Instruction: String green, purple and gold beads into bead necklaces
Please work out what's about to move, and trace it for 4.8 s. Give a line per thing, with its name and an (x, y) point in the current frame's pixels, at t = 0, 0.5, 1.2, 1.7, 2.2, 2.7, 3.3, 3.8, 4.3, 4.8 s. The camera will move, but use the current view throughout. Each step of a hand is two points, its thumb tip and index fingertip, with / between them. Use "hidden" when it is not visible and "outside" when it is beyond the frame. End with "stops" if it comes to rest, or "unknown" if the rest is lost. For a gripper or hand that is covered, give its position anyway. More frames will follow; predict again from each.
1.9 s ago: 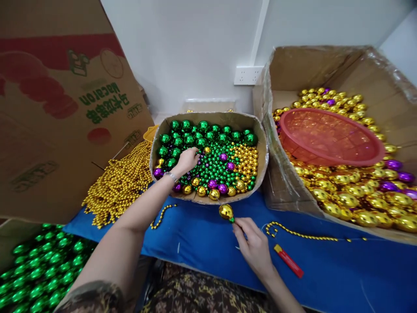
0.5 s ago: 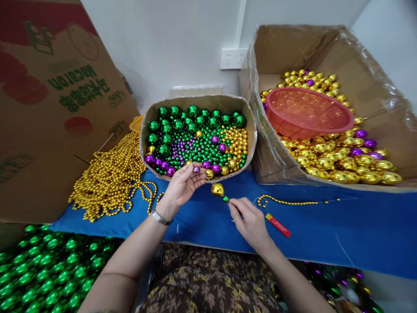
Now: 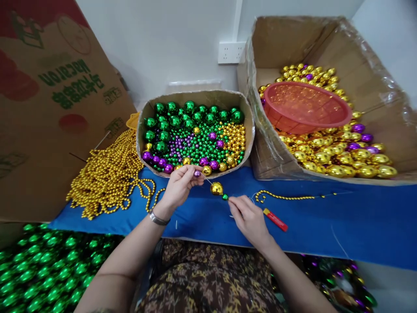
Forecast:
needle and thread with strung beads: (220, 191) (219, 194) (223, 201) (228, 197) (225, 195) (220, 195) (222, 197) (228, 198) (229, 197) (233, 197)
small purple bead: (197, 174) (197, 174) (216, 195) (222, 206) (230, 217) stops
large green bead: hidden hidden hidden hidden hidden (189, 165) (205, 181) (222, 188) (222, 187) (228, 188)
left hand: (196, 167)/(201, 168) (195, 168)/(200, 170) (215, 188)/(216, 191) (218, 188)/(220, 190) (168, 150)/(164, 141) (181, 157)/(188, 157) (204, 182)/(207, 167) (195, 156)/(196, 151) (192, 155)/(194, 152) (216, 150)/(218, 149)
right hand: (231, 203)/(225, 200) (231, 207)/(225, 203) (233, 208)/(228, 200) (231, 201)/(226, 190) (230, 199)/(224, 196) (229, 205)/(222, 199) (228, 204)/(222, 199) (233, 202)/(227, 199) (233, 201)/(227, 198) (237, 201)/(231, 199)

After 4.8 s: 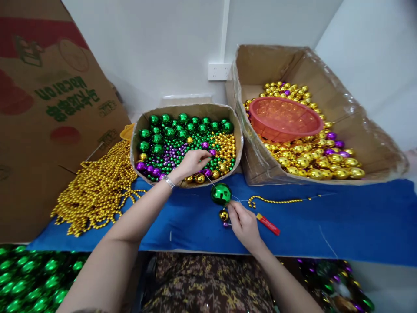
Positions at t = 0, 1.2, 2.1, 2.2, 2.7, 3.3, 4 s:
needle and thread with strung beads: (226, 203) (227, 204) (224, 202) (222, 199) (225, 194) (222, 198) (221, 202)
large green bead: (221, 194) (221, 194) (224, 207) (225, 208) (231, 215) stops
medium purple bead: hidden hidden (198, 171) (198, 171) (197, 173) (195, 176) (203, 185)
left hand: (209, 158)/(211, 158) (203, 173)/(206, 171) (213, 197)/(214, 196) (214, 193)/(217, 192) (201, 169)/(201, 168) (195, 169)/(200, 167) (209, 189)/(205, 176)
right hand: (230, 207)/(224, 205) (233, 208)/(226, 205) (228, 209)/(224, 197) (224, 207)/(219, 198) (230, 203)/(224, 199) (229, 206)/(223, 200) (228, 208)/(221, 202)

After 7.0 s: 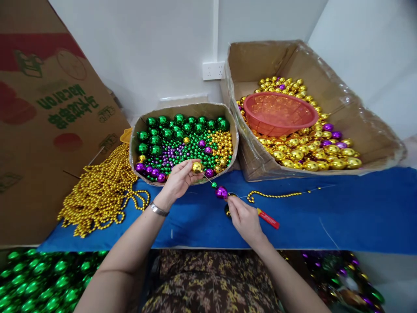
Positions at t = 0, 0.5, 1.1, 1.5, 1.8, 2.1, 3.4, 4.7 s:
needle and thread with strung beads: (223, 194) (221, 194) (219, 197) (219, 198) (223, 195) (223, 195) (214, 207) (235, 201)
medium purple bead: (221, 193) (221, 194) (220, 197) (221, 199) (224, 197) (224, 197) (215, 207) hidden
small green bead: (214, 184) (214, 186) (212, 188) (215, 192) (219, 189) (218, 189) (208, 201) hidden
medium gold bead: (197, 167) (205, 177) (202, 180) (208, 183) (213, 181) (211, 182) (201, 196) hidden
left hand: (193, 161)/(200, 161) (206, 179)/(208, 167) (205, 182)/(202, 175) (204, 179)/(208, 171) (189, 155)/(191, 154) (190, 153)/(193, 152) (195, 188)/(193, 186) (208, 208)/(208, 191)
right hand: (230, 202)/(224, 198) (228, 200)/(223, 198) (227, 202)/(223, 200) (226, 201)/(223, 191) (229, 199)/(227, 190) (230, 200)/(228, 190) (224, 212)/(219, 202) (206, 200)/(202, 199)

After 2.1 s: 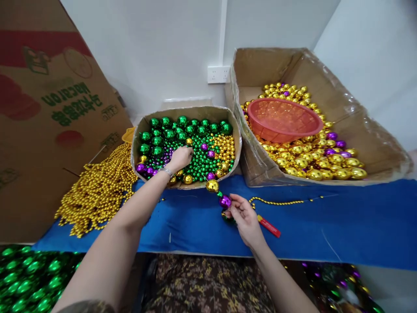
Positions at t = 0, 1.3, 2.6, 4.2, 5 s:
needle and thread with strung beads: (224, 201) (215, 212) (237, 207) (219, 207) (209, 202)
medium purple bead: (225, 203) (215, 212) hidden (196, 198) (196, 198)
small green bead: (220, 194) (209, 206) hidden hidden hidden
medium gold bead: (212, 186) (201, 200) hidden (190, 209) (190, 209)
small purple bead: hidden (195, 194) hidden (197, 212) (197, 212)
left hand: (192, 156)/(195, 155) (196, 192)/(194, 190) (209, 213)/(209, 195) (165, 154)/(161, 148) (179, 174)/(183, 165)
right hand: (231, 206)/(230, 196) (225, 218)/(220, 207) (207, 205)/(203, 204) (242, 215)/(234, 212) (222, 215)/(216, 210)

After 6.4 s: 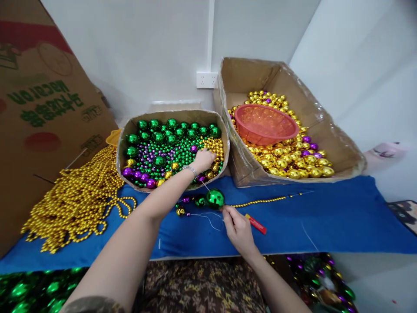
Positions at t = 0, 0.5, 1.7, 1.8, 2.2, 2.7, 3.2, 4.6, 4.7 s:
needle and thread with strung beads: (210, 200) (209, 200) (202, 212) (201, 211) (201, 207) (208, 202) (206, 205) stops
large green bead: (215, 199) (214, 199) (201, 226) (200, 222) (203, 218) (212, 224) stops
small gold bead: hidden (197, 174) (195, 219) (198, 218) hidden hidden hidden hidden hidden
medium purple bead: (201, 180) (201, 180) (201, 180) (201, 180) (201, 180) (192, 180) (180, 181) (192, 199) (198, 200)
left hand: (211, 160)/(214, 161) (196, 175)/(199, 172) (194, 213)/(193, 215) (193, 212)/(191, 213) (192, 194)/(193, 197) (205, 180)/(207, 176) (180, 177)/(185, 171) (197, 205)/(196, 192) (195, 197)/(197, 186)
right hand: (224, 211)/(219, 212) (223, 212)/(219, 212) (211, 230)/(210, 232) (211, 227)/(210, 226) (206, 214)/(200, 213) (215, 211)/(211, 211) (216, 215)/(210, 212) stops

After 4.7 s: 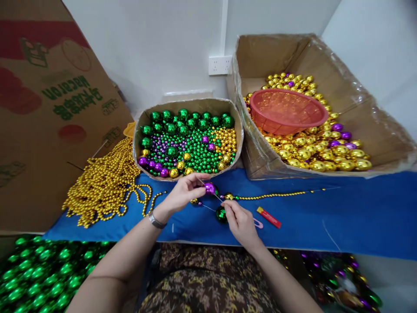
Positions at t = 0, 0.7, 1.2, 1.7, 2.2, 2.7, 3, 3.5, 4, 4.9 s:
medium purple bead: (209, 189) (225, 190) (229, 189) (224, 192) (225, 191) (221, 192) (220, 193) (219, 195) (219, 198) (219, 201)
small green bead: hidden hidden (212, 155) (204, 167) (219, 182) (214, 184) (213, 185) (211, 188) (212, 191) (211, 193)
medium gold bead: hidden (187, 156) (187, 156) (187, 156) (191, 159) (196, 163) (197, 169) (203, 181) (201, 184) (200, 186)
left hand: (206, 185)/(209, 176) (211, 163)/(212, 160) (212, 157)/(213, 155) (203, 167)/(205, 164) (196, 156)/(193, 148) (193, 159)/(198, 158) (197, 165)/(201, 162) (205, 183)/(206, 171) (205, 188)/(202, 176) (202, 189)/(204, 176)
right hand: (226, 206)/(221, 204) (233, 200)/(228, 199) (237, 200)/(232, 198) (232, 203)/(227, 200) (232, 202)/(228, 199) (229, 203)/(224, 199) (229, 203)/(225, 200) (228, 204)/(223, 202) (229, 206)/(223, 201) (226, 207)/(222, 205)

